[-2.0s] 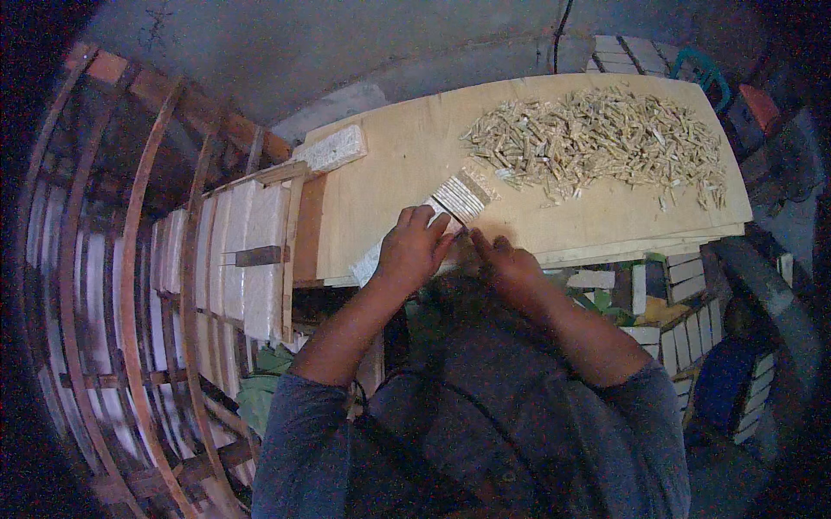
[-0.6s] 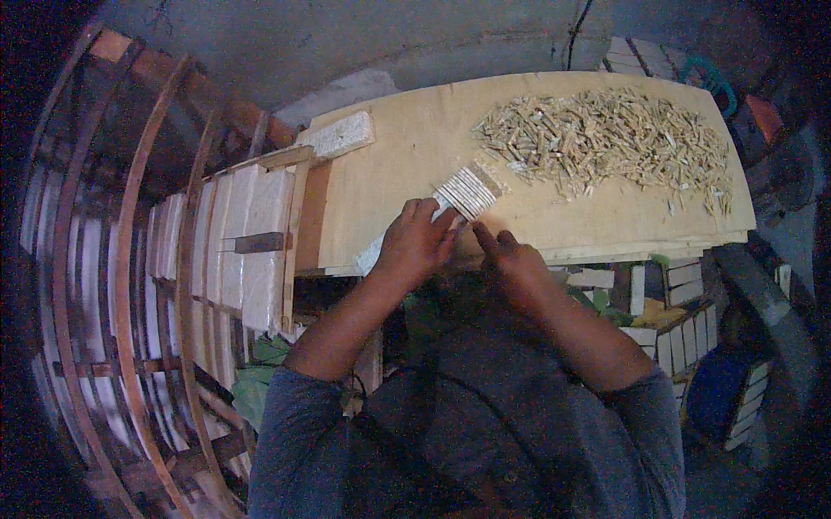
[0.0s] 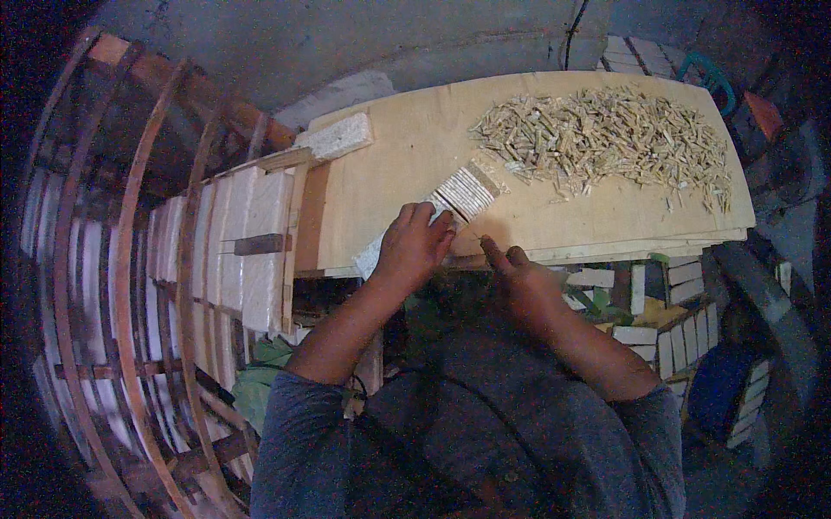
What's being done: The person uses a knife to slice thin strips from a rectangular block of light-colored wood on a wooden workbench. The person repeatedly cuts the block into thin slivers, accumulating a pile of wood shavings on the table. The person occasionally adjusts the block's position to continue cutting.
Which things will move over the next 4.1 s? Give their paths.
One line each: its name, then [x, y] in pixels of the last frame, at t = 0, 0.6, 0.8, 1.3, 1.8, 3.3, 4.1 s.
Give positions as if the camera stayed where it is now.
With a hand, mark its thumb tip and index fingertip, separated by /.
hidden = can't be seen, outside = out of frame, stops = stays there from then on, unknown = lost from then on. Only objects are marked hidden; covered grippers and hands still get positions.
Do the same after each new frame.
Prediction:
knife with thin blade: [478, 234] [481, 237] [476, 235] [471, 231] [468, 236] [493, 218] [471, 212]
right hand: [499, 289]/[484, 235] [509, 290]/[495, 243] [500, 292]/[483, 238] [494, 278]/[483, 237] [501, 286]/[476, 236] [519, 264]/[507, 221] [494, 255]/[478, 214]

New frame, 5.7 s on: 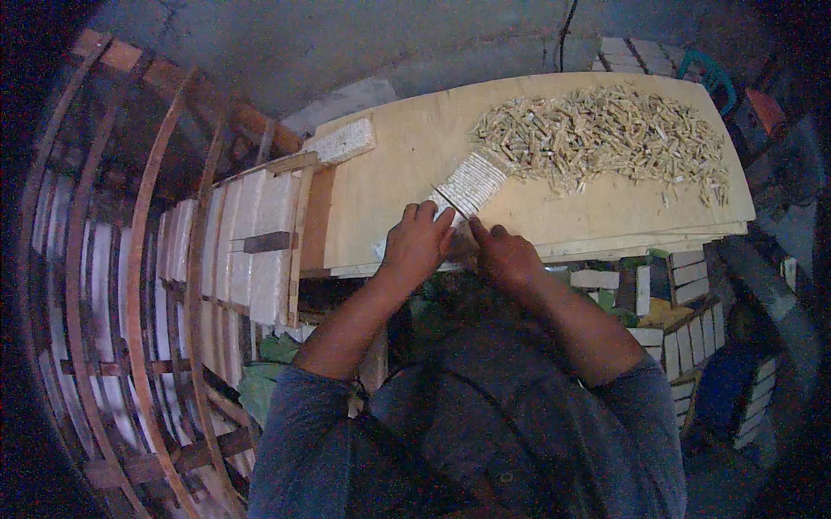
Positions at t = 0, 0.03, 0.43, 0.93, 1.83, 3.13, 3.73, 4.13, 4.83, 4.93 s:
knife with thin blade: [466, 218] [469, 222] [475, 230] [473, 229] [475, 233] [464, 233] [466, 238] [456, 226] [462, 236] [457, 229]
right hand: [486, 260]/[474, 217] [490, 264]/[478, 222] [503, 279]/[483, 231] [496, 272]/[481, 232] [499, 275]/[483, 234] [489, 278]/[473, 233] [495, 282]/[475, 237] [475, 268]/[464, 225] [487, 279]/[469, 234] [480, 269]/[464, 227]

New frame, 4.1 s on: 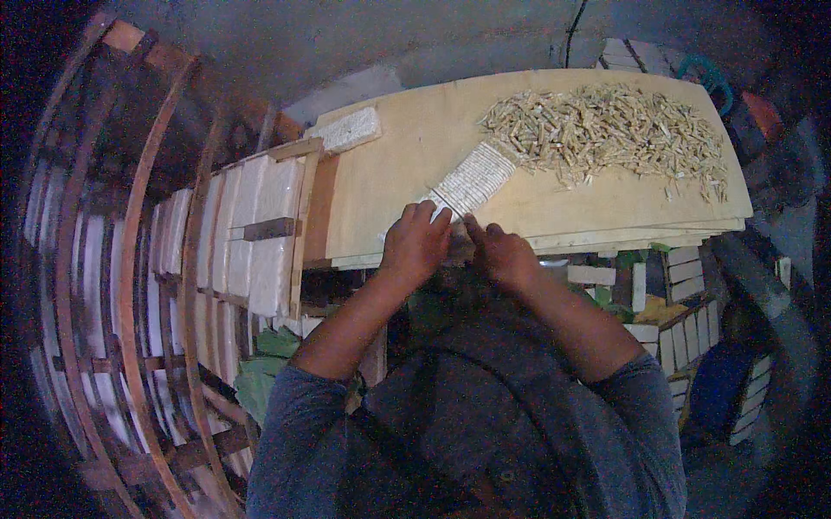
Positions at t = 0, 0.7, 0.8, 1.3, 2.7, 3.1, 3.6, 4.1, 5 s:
right hand: [480, 260]/[469, 216] [493, 270]/[475, 225] [486, 260]/[469, 218] [496, 278]/[481, 230] [498, 260]/[480, 216] [483, 257]/[474, 218] [491, 264]/[474, 223] [475, 262]/[459, 215] [484, 272]/[467, 226]

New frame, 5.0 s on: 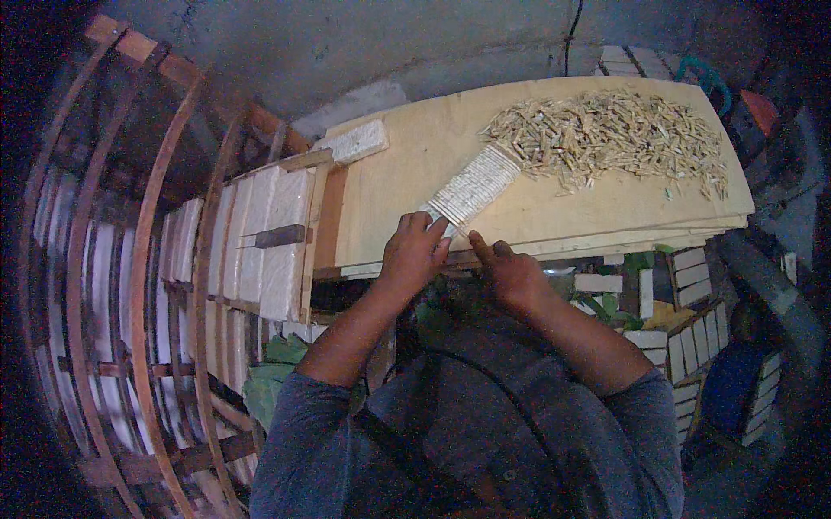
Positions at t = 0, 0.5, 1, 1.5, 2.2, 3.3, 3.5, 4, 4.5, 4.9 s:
left hand: [445, 244]/[442, 222] [445, 245]/[441, 224] [446, 249]/[443, 228] [443, 249]/[439, 227] [443, 248]/[441, 228] [441, 252]/[436, 231] [435, 255]/[417, 225] [439, 248]/[430, 222] [445, 248]/[440, 221] [447, 243]/[440, 224]
right hand: [491, 278]/[474, 232] [488, 272]/[476, 233] [494, 278]/[478, 233] [496, 274]/[474, 235] [489, 273]/[468, 232] [478, 272]/[462, 233] [478, 269]/[465, 233] [487, 263]/[472, 225] stops

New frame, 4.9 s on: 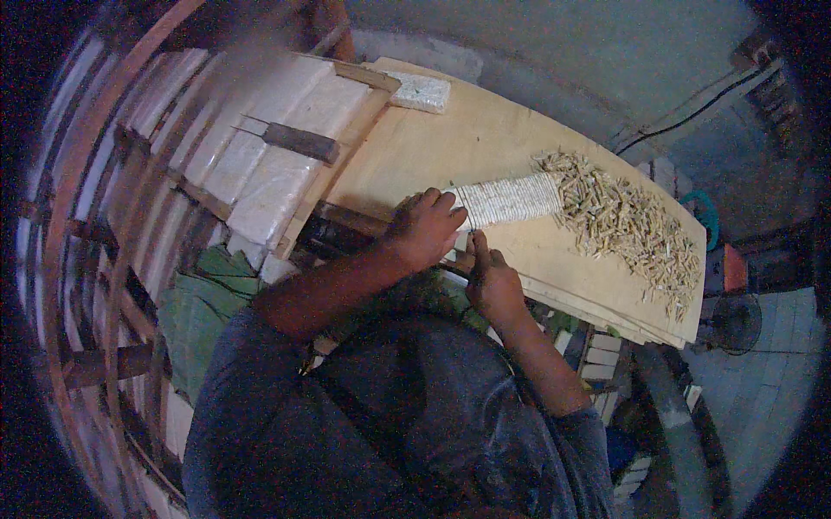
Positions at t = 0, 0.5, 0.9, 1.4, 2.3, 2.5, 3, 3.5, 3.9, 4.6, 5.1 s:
long white rectangular block: [488, 204] [489, 205] [489, 203] [489, 205] [488, 206] [490, 206] [486, 202] [488, 206] [489, 204] [492, 204] [502, 189]
left hand: [453, 237]/[456, 215] [451, 239]/[457, 220] [449, 235]/[455, 219] [448, 242]/[456, 219] [447, 242]/[453, 222] [446, 240]/[453, 222] [446, 238]/[451, 219] [445, 244]/[450, 222] [444, 242]/[448, 222] [434, 239]/[428, 201] [445, 219]/[440, 175]
right hand: [480, 272]/[481, 229] [484, 289]/[490, 243] [478, 277]/[482, 235] [481, 290]/[487, 245] [478, 292]/[485, 247] [472, 278]/[476, 238] [480, 288]/[486, 245] [470, 278]/[472, 236] [479, 293]/[483, 246] [469, 278]/[473, 243] [466, 257]/[481, 221]

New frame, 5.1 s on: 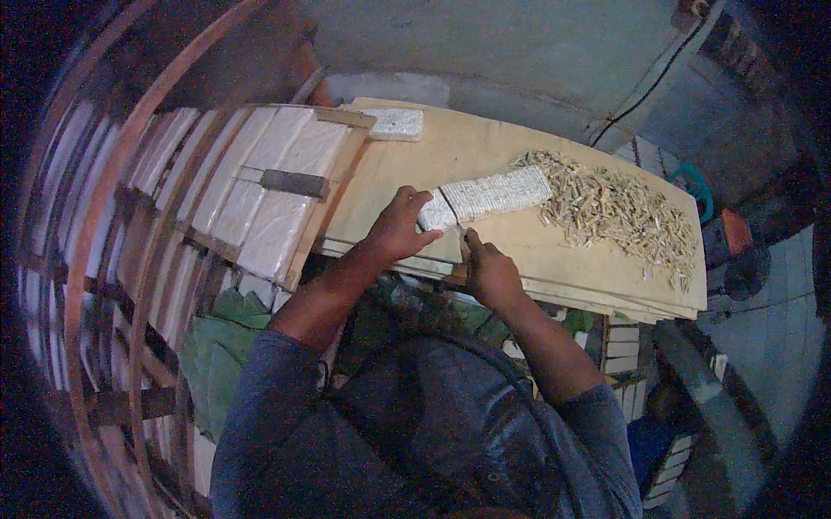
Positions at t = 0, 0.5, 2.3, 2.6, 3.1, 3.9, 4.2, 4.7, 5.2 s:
knife with thin blade: [461, 228] [458, 243] [449, 245] [448, 243] [450, 250] [453, 254] [445, 252] [451, 255] [437, 247]
left hand: [435, 236]/[425, 197] [436, 244]/[438, 221] [427, 246]/[429, 227] [429, 247]/[431, 230] [425, 246]/[429, 230] [427, 248]/[425, 235] [427, 251]/[425, 238] stops
right hand: [461, 268]/[470, 232] [461, 282]/[470, 242] [461, 290]/[457, 247] [459, 283]/[453, 243] [467, 296]/[461, 250] [463, 297]/[464, 253] [459, 293]/[453, 248] [468, 296]/[463, 254] [452, 287]/[447, 245]

